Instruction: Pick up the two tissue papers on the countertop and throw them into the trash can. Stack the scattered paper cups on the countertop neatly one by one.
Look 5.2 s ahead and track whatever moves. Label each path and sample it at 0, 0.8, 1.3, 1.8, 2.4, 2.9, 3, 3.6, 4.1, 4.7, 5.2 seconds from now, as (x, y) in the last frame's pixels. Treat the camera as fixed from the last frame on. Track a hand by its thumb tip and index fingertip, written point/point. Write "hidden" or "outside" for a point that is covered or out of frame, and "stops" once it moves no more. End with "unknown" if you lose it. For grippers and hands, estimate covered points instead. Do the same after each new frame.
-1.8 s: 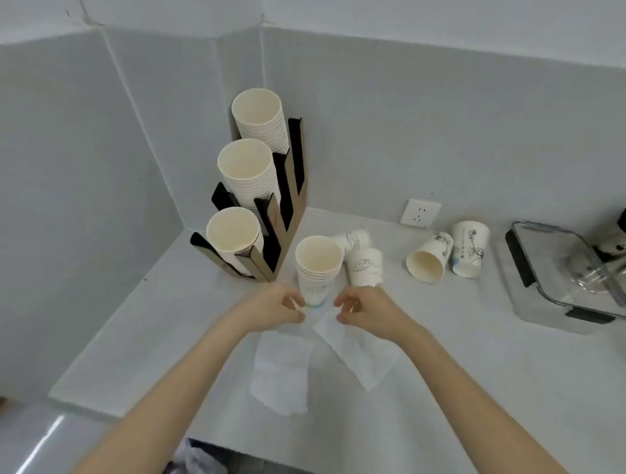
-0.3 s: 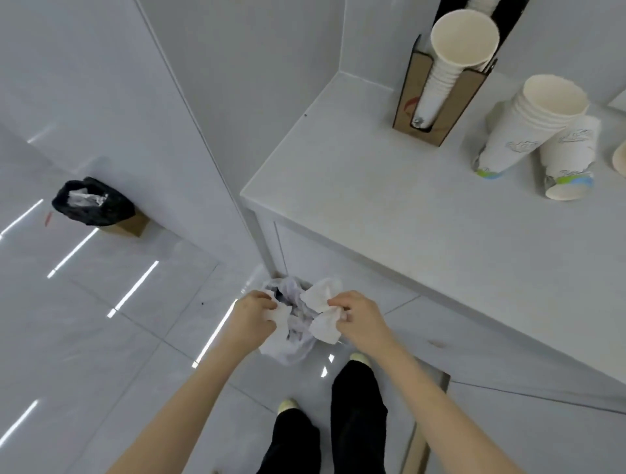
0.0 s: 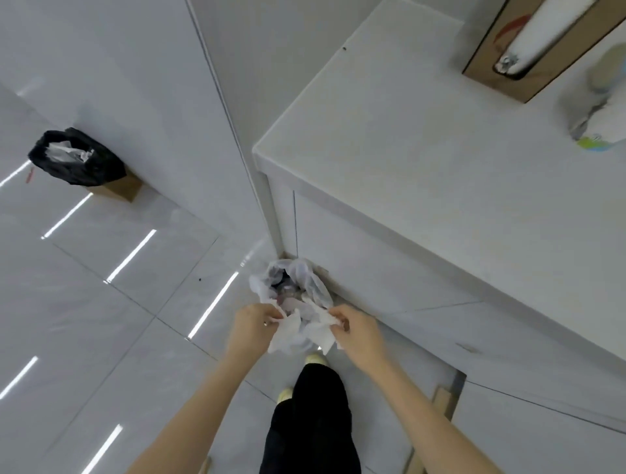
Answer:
white tissue paper: (286, 332) (282, 287) hidden hidden hidden hidden hidden hidden hidden hidden hidden
white tissue paper: (320, 327) (303, 306) hidden hidden hidden hidden hidden hidden hidden hidden hidden
short stack of paper cups: (606, 119) (606, 119) (606, 119) (606, 119) (621, 93) (588, 107) (593, 105) (617, 87) (606, 83) (599, 93) (593, 98)
paper cup with tree print: (608, 68) (608, 68) (608, 68) (608, 68) (608, 68) (608, 68) (608, 68) (608, 68) (608, 68) outside outside
left hand: (269, 321)/(279, 317) (286, 317)/(285, 296) (335, 254)/(341, 242) outside outside outside outside outside outside outside outside
right hand: (334, 328)/(326, 315) (314, 305)/(309, 292) (338, 248)/(326, 237) outside outside outside outside outside outside outside outside

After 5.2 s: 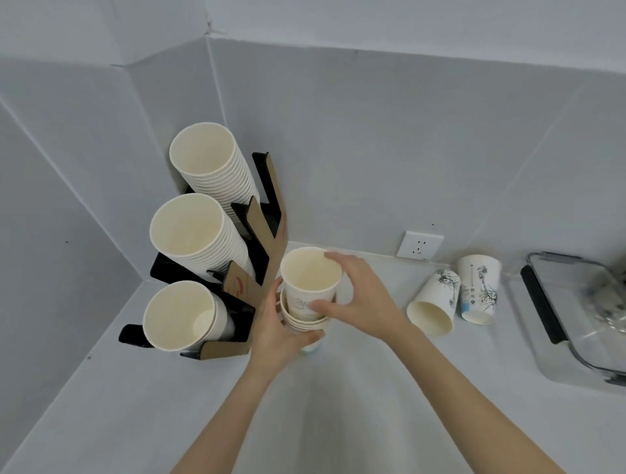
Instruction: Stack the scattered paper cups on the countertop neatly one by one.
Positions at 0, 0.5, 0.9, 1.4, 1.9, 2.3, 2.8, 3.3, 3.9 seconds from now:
short stack of paper cups: (306, 319) (311, 308) (366, 311) (372, 315) (376, 315) (367, 304) (367, 301) (368, 304) (354, 311)
paper cup with tree print: (435, 303) (435, 303) (428, 300) (424, 237) hidden hidden hidden hidden hidden
paper cup with tree print: (478, 288) (478, 288) (478, 288) (478, 288) (478, 288) (462, 285) (454, 270) (411, 239) hidden
left hand: (329, 335)/(290, 277) (337, 337)/(291, 275) (402, 342)/(352, 283) (410, 345)/(362, 283) (420, 348)/(367, 285) (400, 331)/(358, 271) (396, 324)/(370, 269) (398, 325)/(373, 272) (386, 341)/(349, 281)
right hand: (310, 306)/(322, 254) (383, 307)/(382, 280) (442, 308)/(428, 290) (482, 218)/(472, 204) (430, 253)/(417, 256) (468, 272)/(475, 267) (447, 274)/(476, 277) (403, 272)/(419, 231) (391, 282)/(388, 261)

